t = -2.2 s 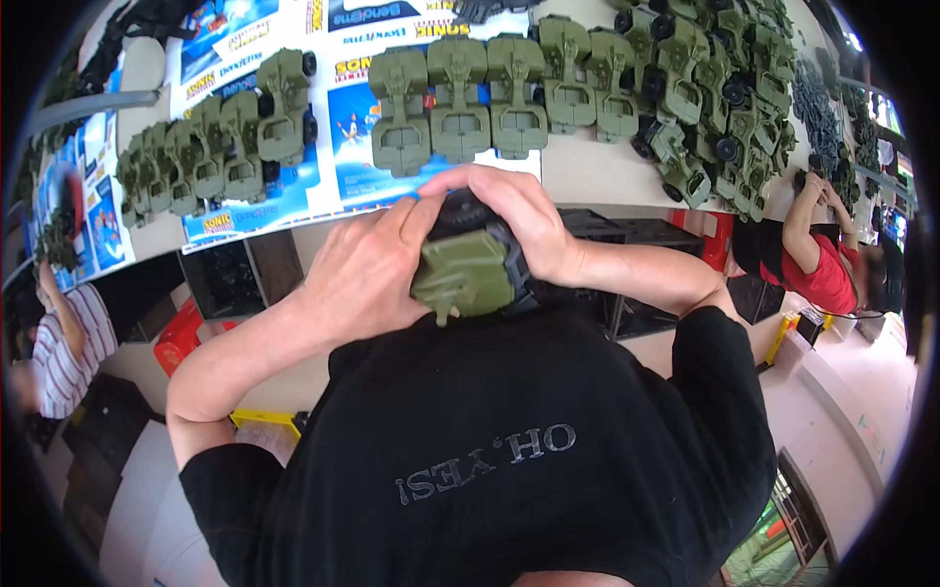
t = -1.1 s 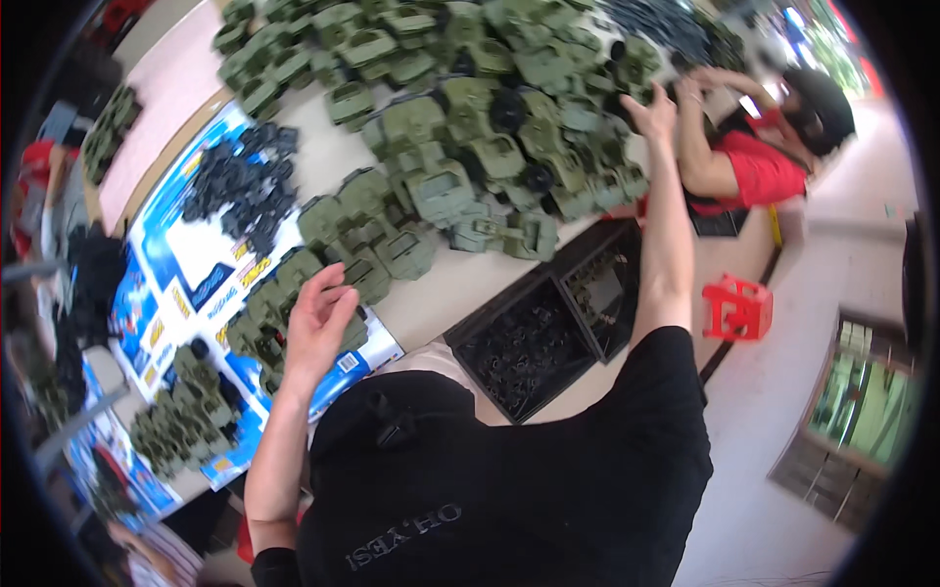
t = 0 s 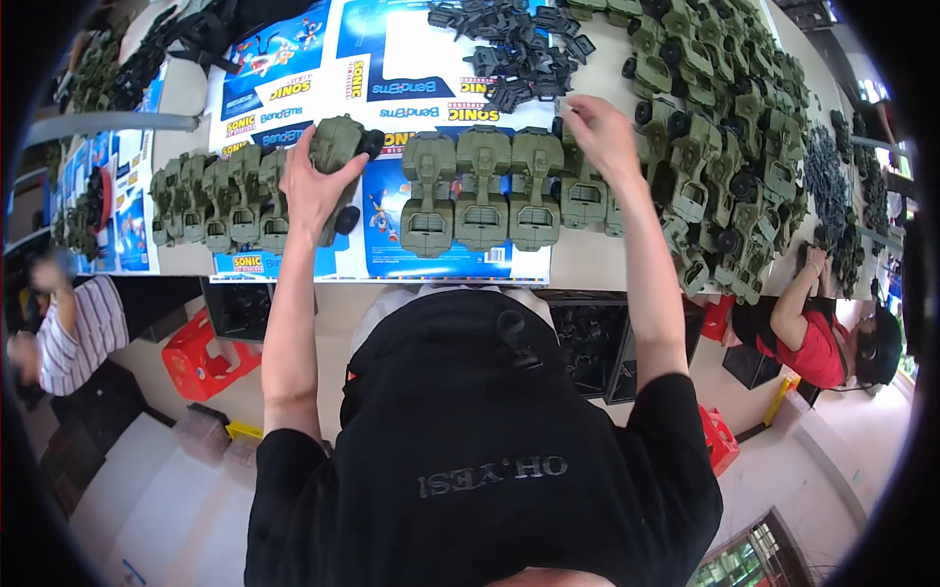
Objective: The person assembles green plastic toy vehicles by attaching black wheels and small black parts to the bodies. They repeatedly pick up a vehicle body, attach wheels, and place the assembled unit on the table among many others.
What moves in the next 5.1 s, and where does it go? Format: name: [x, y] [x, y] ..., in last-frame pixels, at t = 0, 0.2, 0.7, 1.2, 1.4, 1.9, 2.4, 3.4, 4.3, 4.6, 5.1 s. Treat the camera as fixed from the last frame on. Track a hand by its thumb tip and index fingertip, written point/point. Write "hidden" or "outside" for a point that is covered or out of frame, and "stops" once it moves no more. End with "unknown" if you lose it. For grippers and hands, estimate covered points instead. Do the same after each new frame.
green toy vehicle: [329, 173] [335, 230] [379, 290] [403, 294] [402, 303] [415, 316] [417, 315] [422, 320] [411, 378] [411, 285] [681, 185]
black plastic bumper: hidden [511, 95] [493, 145] [465, 233] [473, 250] [498, 248] [505, 242] [508, 265] [475, 388] [484, 260] hidden
left hand: [359, 164]/[312, 129] [359, 236]/[313, 165] [403, 311]/[382, 214] [443, 320]/[433, 225] [440, 328]/[434, 237] [459, 322]/[442, 248] [459, 330]/[441, 244] [475, 348]/[450, 264] [410, 413]/[436, 326] [429, 322]/[442, 207] [688, 218]/[643, 126]
right hand: [568, 114]/[575, 103] [507, 92]/[526, 85] [491, 129]/[479, 120] [491, 254]/[470, 207] [493, 242]/[464, 225] [497, 188]/[462, 227] [524, 183]/[462, 216] [490, 193]/[425, 237] [453, 336]/[415, 317] [493, 196]/[469, 183] [634, 249]/[711, 229]

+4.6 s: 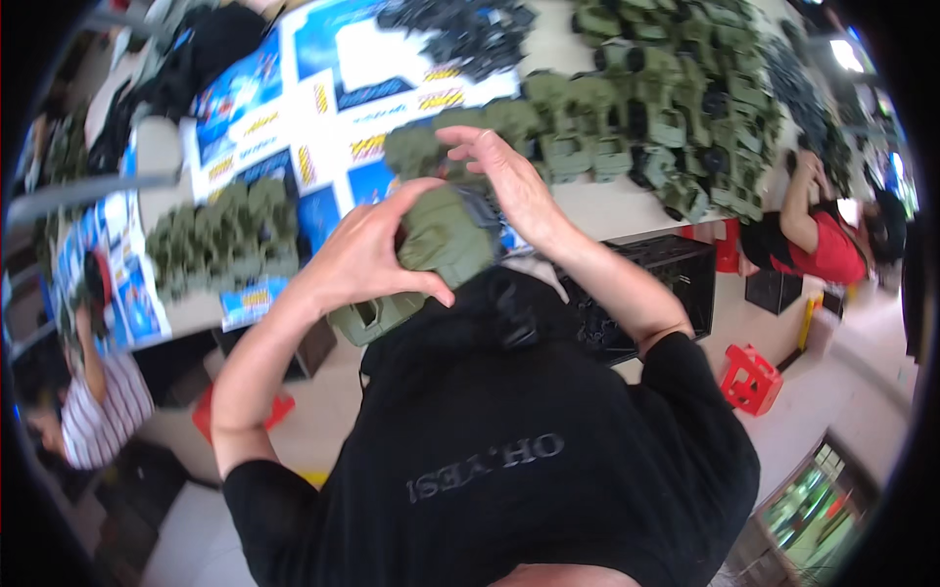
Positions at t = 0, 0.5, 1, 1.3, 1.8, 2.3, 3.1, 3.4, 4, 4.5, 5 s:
green toy vehicle: [419, 261] [647, 103] [769, 112] [759, 110] hidden hidden hidden hidden hidden hidden hidden
green toy vehicle: [272, 227] [272, 227] [272, 227] [272, 227] [272, 227] [272, 227] [304, 222] [406, 177] [471, 241] [463, 277] [463, 287]
black plastic bumper: [482, 217] hidden hidden hidden hidden hidden [531, 31] [519, 63] [519, 167] [529, 194] [532, 200]
left hand: [444, 292]/[429, 179] [663, 129]/[594, 61] [467, 174]/[456, 162] [384, 156]/[373, 154] [402, 172]/[365, 179] [311, 212]/[269, 219] [318, 208]/[299, 207] [427, 198]/[403, 164] [499, 261]/[473, 206] [508, 280]/[473, 227] [504, 298]/[460, 239]
right hand: [473, 152]/[449, 151] [624, 177]/[689, 137] [766, 94]/[787, 105] [769, 99]/[789, 103] [576, 62]/[580, 42] [515, 53]/[527, 43] [538, 38]/[548, 29] [522, 87]/[521, 44] [548, 178]/[503, 150] [507, 121]/[485, 181] [517, 130]/[453, 199]

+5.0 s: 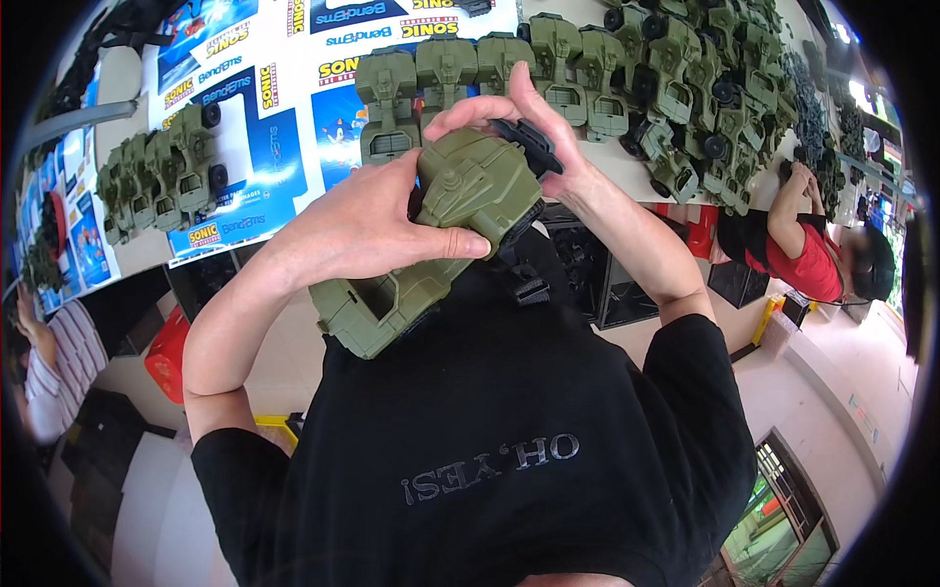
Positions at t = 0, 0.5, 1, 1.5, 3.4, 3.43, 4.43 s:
green toy vehicle: [433, 238] [437, 241] [435, 249] [431, 253] [420, 285] [424, 287] [412, 304]
black plastic bumper: [529, 145] [532, 157] [540, 169] [542, 176] [511, 252] [514, 254] [489, 292]
left hand: [480, 256]/[433, 179] [492, 263]/[439, 193] [492, 277]/[431, 213] [485, 285]/[433, 215] [437, 315]/[421, 205] [439, 317]/[425, 203] [420, 342]/[422, 231]
right hand: [527, 63]/[433, 131] [525, 72]/[426, 140] [525, 80]/[429, 154] [538, 80]/[427, 148] [524, 179]/[417, 182] [523, 182]/[420, 187] [429, 216]/[385, 231]

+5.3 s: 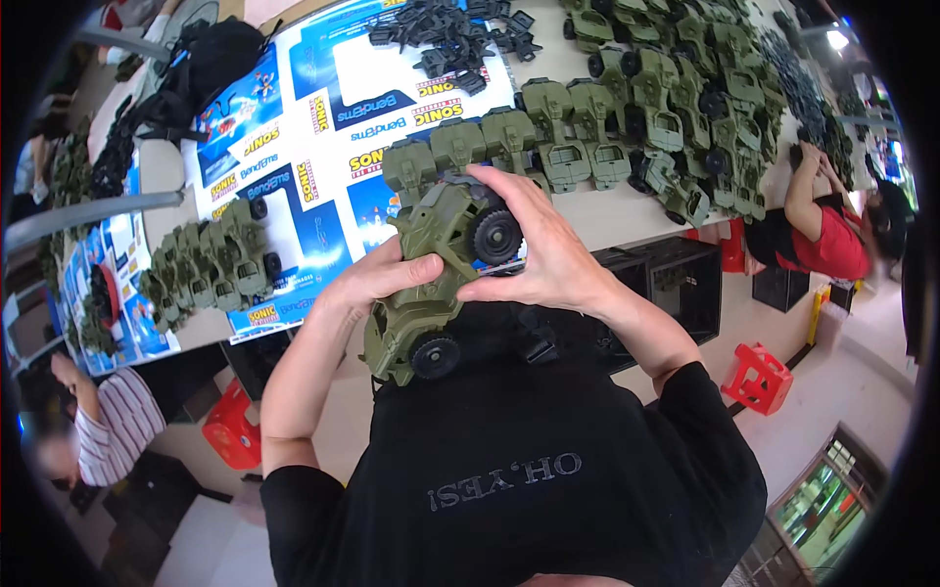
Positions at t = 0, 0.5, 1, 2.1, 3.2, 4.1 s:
green toy vehicle: [438, 279] [429, 200] [547, 100] [785, 146] hidden hidden
black plastic bumper: [463, 185] [457, 118] [622, 26] hidden hidden hidden
green toy vehicle: hidden hidden hidden hidden [730, 37] [738, 84]
dark gray twin-panel plastic part: hidden hidden hidden hidden [754, 80] [780, 99]
left hand: [434, 260]/[450, 230] [457, 188]/[458, 166] [619, 88]/[587, 72] [819, 255]/[830, 218] [748, 57]/[728, 28] [754, 73]/[754, 62]
right hand: [470, 294]/[472, 167] [482, 260]/[565, 147] [586, 192]/[664, 139] [780, 169]/[792, 166] [754, 87]/[753, 81] [782, 105]/[782, 100]

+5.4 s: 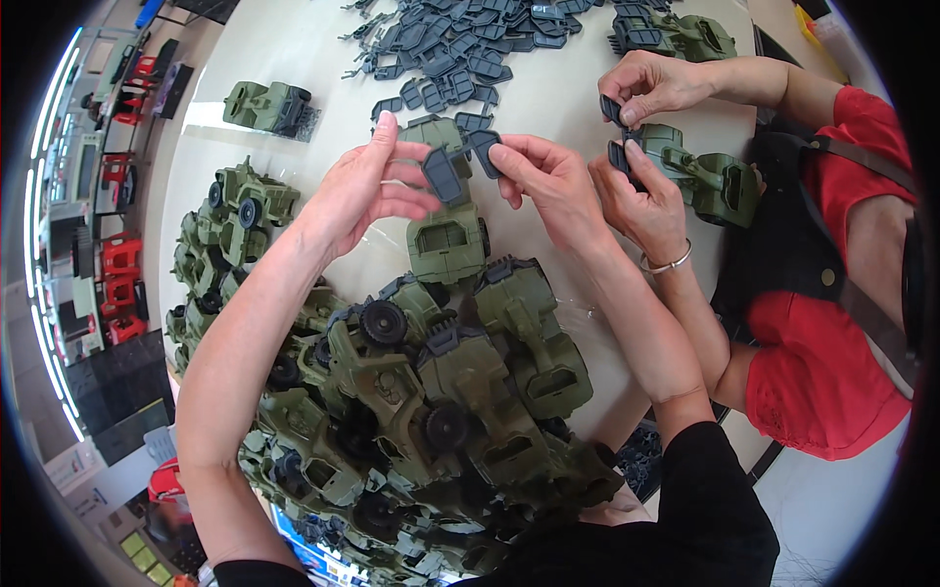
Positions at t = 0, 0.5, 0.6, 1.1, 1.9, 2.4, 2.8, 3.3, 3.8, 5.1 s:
dark gray twin-panel plastic part: [463, 161] [443, 177] [451, 203] [412, 147] [412, 125] [418, 129] [417, 133] [421, 137] [422, 140] [428, 142]
left hand: [401, 116]/[431, 156] [431, 161]/[422, 169] [433, 197]/[419, 193] [413, 166]/[413, 168] [406, 143]/[405, 140] [405, 146]/[401, 142] [407, 152]/[402, 148] [405, 152]/[401, 144] [404, 154]/[404, 146] [410, 160]/[410, 149]
right hand: [498, 152]/[485, 150] [465, 176]/[459, 166] [466, 165]/[457, 162] [450, 127]/[442, 130] [437, 124]/[450, 120] [447, 136]/[457, 133] [446, 136]/[450, 127] [452, 136]/[445, 126] stops

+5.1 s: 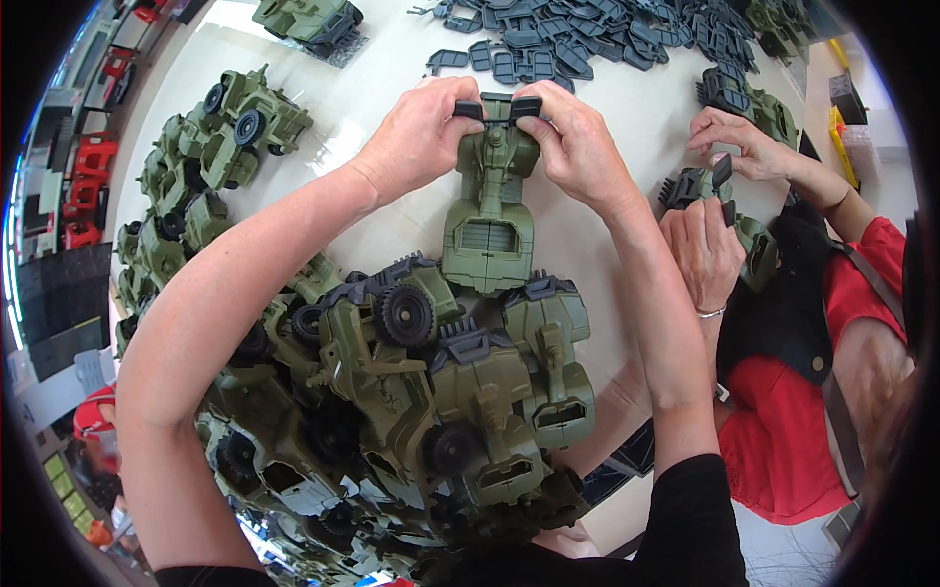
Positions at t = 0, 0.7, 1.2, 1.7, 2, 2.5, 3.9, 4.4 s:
right hand: [529, 121]/[522, 104] [525, 120]/[516, 107] [523, 121]/[521, 108] [528, 122]/[518, 111] [527, 122]/[519, 112] [522, 128]/[515, 110] [521, 131]/[528, 124] [527, 127]/[525, 115]

